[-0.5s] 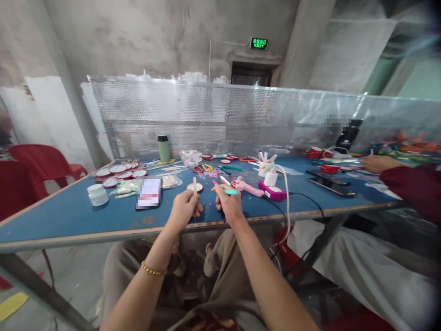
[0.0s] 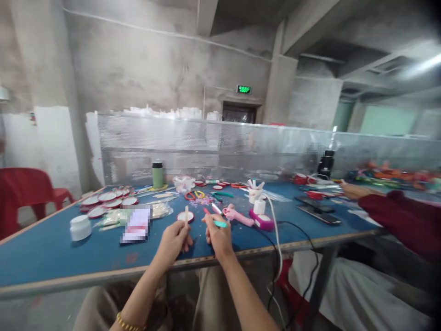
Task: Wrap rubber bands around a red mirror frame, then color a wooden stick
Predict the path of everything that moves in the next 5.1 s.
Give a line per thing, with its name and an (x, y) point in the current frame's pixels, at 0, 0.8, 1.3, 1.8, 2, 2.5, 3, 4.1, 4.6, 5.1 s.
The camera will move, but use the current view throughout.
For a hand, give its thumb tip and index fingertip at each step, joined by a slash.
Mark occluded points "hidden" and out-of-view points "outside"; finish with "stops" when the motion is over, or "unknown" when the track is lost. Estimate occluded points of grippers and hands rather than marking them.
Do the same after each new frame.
mint green marker: (219, 223) (216, 226) (217, 229) (219, 227) (220, 226) (220, 225) (219, 224) (211, 215) (229, 207) (216, 205)
right hand: (208, 214)/(204, 222) (208, 216)/(200, 222) (207, 217)/(200, 226) (206, 216)/(201, 222) (206, 215)/(202, 221) (205, 215)/(203, 221) (206, 218)/(205, 216) (211, 218)/(215, 205) (230, 213)/(230, 212) (220, 209)/(219, 211)

